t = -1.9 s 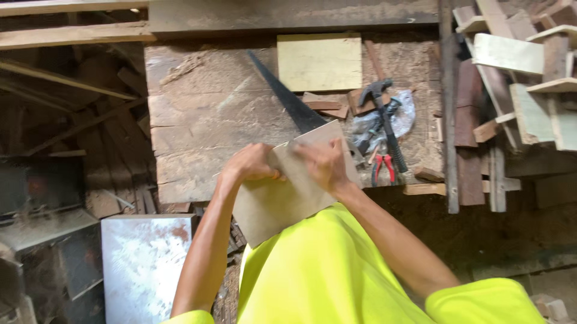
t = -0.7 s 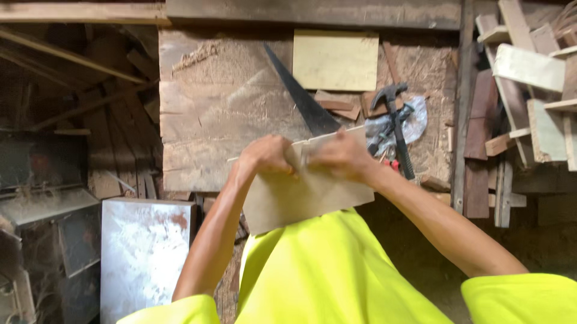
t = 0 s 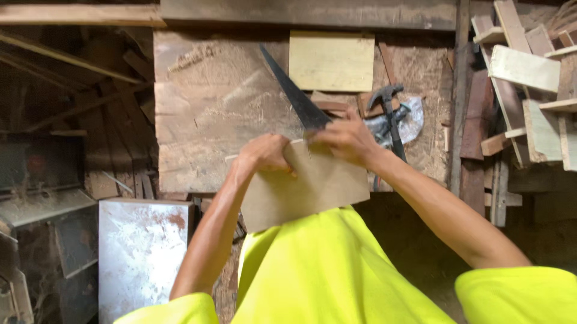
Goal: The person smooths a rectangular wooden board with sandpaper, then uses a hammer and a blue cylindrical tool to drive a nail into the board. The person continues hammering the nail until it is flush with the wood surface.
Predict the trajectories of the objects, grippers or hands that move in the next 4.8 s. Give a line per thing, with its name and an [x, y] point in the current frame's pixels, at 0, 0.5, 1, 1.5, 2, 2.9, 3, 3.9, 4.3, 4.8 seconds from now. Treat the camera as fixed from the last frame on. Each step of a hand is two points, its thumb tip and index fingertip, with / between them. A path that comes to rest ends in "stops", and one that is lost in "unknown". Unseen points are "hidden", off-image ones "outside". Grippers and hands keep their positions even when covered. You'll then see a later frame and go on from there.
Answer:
folded piece of sandpaper: [312, 138] [313, 151] [297, 157] [307, 151] [304, 163] [312, 140] [312, 139] [315, 142] [310, 150] [310, 143]
right hand: [323, 148]/[314, 148] [321, 154]/[314, 154] [311, 154]/[304, 152] [314, 156]/[305, 151] [316, 160]/[310, 157] [320, 149]/[314, 148] [319, 149]/[313, 147] [320, 151]/[317, 147] [319, 158]/[315, 159] [308, 162]/[305, 152]

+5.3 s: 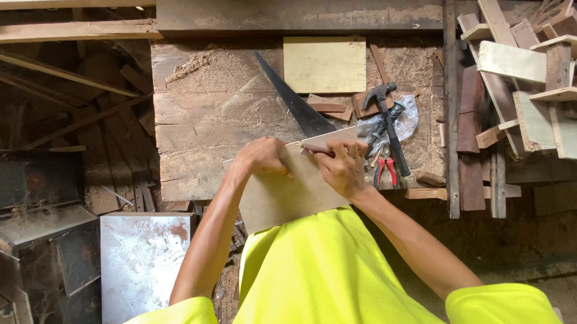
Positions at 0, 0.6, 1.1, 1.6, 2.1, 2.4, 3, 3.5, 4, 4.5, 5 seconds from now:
folded piece of sandpaper: [315, 147] [313, 163] [318, 143] [312, 146] [316, 145] [302, 158] [313, 143] [323, 135] [316, 143] [382, 107] [362, 131]
left hand: [287, 177]/[281, 159] [289, 177]/[283, 158] [289, 179]/[286, 157] [290, 180]/[282, 161] [298, 150]/[283, 161] [302, 145]/[289, 156] [299, 148]/[284, 162] [302, 147]/[290, 155] [300, 152]/[285, 160] [301, 156]/[274, 167] [289, 136]/[272, 159]
right hand: [317, 158]/[316, 157] [318, 173]/[313, 164] [316, 165]/[305, 150] [305, 166]/[302, 149] [308, 171]/[298, 161] [304, 169]/[298, 160] [312, 167]/[297, 154] [317, 160]/[308, 147] [312, 169]/[301, 156] [371, 119]/[369, 117] [364, 129]/[359, 126]

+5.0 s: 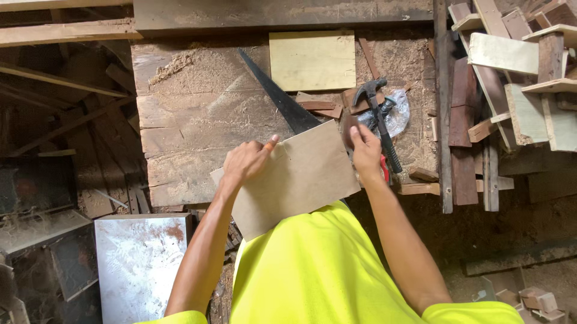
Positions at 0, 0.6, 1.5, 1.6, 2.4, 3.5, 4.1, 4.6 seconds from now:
thin rectangular plywood board with a slit: [288, 179] [237, 167] [295, 199] [300, 203] [305, 198] [307, 189] [310, 186] [313, 179]
folded piece of sandpaper: [350, 129] [305, 133] [357, 106] [357, 110] [295, 183] [301, 145] [293, 167] [302, 155]
left hand: [275, 138]/[260, 161] [235, 128]/[265, 134] [254, 122]/[276, 150] [259, 125]/[283, 153] [274, 141]/[299, 123] [268, 132]/[313, 111] [265, 129]/[314, 107] [266, 124]/[316, 104]
right hand: [351, 127]/[346, 124] [308, 140]/[301, 132] [357, 111]/[350, 118] [360, 114]/[355, 121] [310, 181]/[300, 171] [304, 167]/[292, 153] [301, 171]/[282, 171] [308, 166]/[293, 163]

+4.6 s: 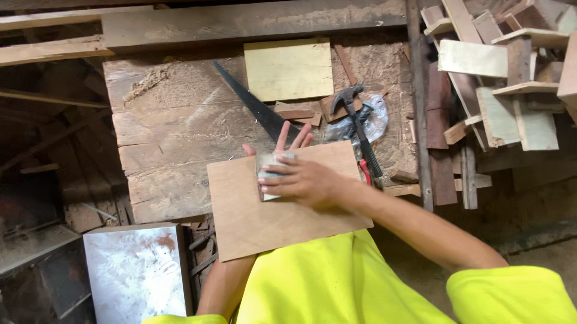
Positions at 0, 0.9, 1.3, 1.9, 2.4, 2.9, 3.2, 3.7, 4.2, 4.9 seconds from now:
thin rectangular plywood board with a slit: [288, 198] [283, 182] [280, 181] [288, 187] [285, 186] [286, 186] [276, 184] [280, 174] [296, 159] [273, 169]
folded piece of sandpaper: [275, 176] [278, 138] [273, 131] [275, 147] [271, 151] [317, 75] [304, 66] stops
left hand: [237, 146]/[287, 122] [238, 128]/[290, 106] [233, 128]/[288, 107] [238, 129]/[289, 110] [233, 129]/[281, 111] [242, 133]/[280, 112] [233, 133]/[256, 148] [219, 107]/[241, 114] [281, 144]/[266, 125] [254, 166]/[246, 162]
right hand: [282, 186]/[266, 184] [286, 161]/[266, 159] [279, 152]/[258, 147] [286, 150]/[265, 152] [278, 156]/[258, 156] [309, 82]/[305, 75] [315, 102]/[319, 93] [334, 138]/[326, 135] [328, 128]/[327, 124] [327, 157]/[325, 158]

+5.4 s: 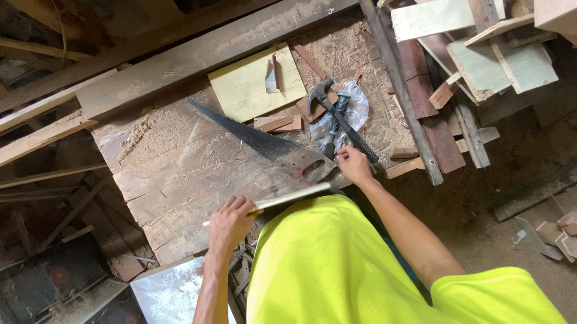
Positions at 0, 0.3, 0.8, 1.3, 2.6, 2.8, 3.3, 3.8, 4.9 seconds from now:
thin rectangular plywood board with a slit: [273, 202] [278, 208] [286, 182] [293, 180] [292, 180] [291, 179] [290, 182] [289, 181] [285, 180]
hand saw: [263, 144] [256, 142] [227, 146] stops
chisel with blue cylindrical handle: [336, 120] [336, 120] [336, 120] [336, 120] [344, 112] [339, 115] [277, 160] [283, 173] [276, 201]
left hand: [254, 210]/[251, 208] [261, 218]/[259, 214] [272, 195]/[270, 188] [279, 193]/[279, 183] [287, 192]/[279, 181] [298, 199]/[281, 168] [295, 200]/[274, 161] [288, 196]/[273, 163] [299, 196]/[291, 183]
right hand: [337, 157]/[339, 154] [319, 161]/[323, 157] [339, 158]/[341, 153] [338, 138]/[339, 140] [349, 103]/[345, 114] [342, 117]/[334, 120] [282, 177]/[276, 169] [283, 185]/[281, 178] [280, 203]/[278, 186]

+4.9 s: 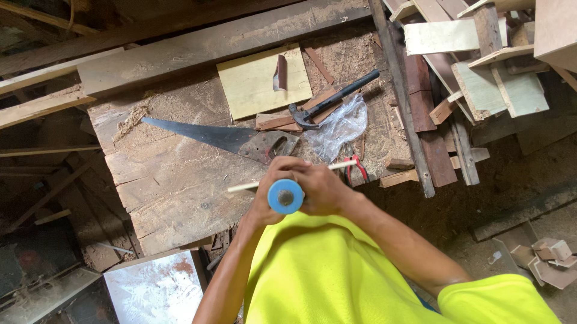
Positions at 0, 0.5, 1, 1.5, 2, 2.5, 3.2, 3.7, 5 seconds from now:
black claw hammer: [329, 101] [329, 101] [329, 101] [335, 105] [314, 93] [342, 167] [342, 172] [349, 181] [348, 187]
chisel with blue cylindrical handle: [286, 194] [274, 167] [277, 180] [275, 178] [281, 177] [277, 169] [281, 184] stops
left hand: [306, 193]/[299, 179] [296, 170]/[289, 159] [301, 167]/[289, 163] [298, 169]/[288, 168] [303, 170]/[294, 170] [304, 179]/[298, 174] [305, 180]/[299, 173] [304, 181]/[297, 169] [306, 178]/[297, 177]
right hand: [284, 199]/[284, 182] [302, 174]/[295, 164] [320, 123]/[321, 119] [336, 112]/[333, 101] [337, 114]/[340, 106] [362, 172]/[363, 156] [374, 176]/[374, 158] [369, 180]/[368, 162] [370, 186]/[381, 168]

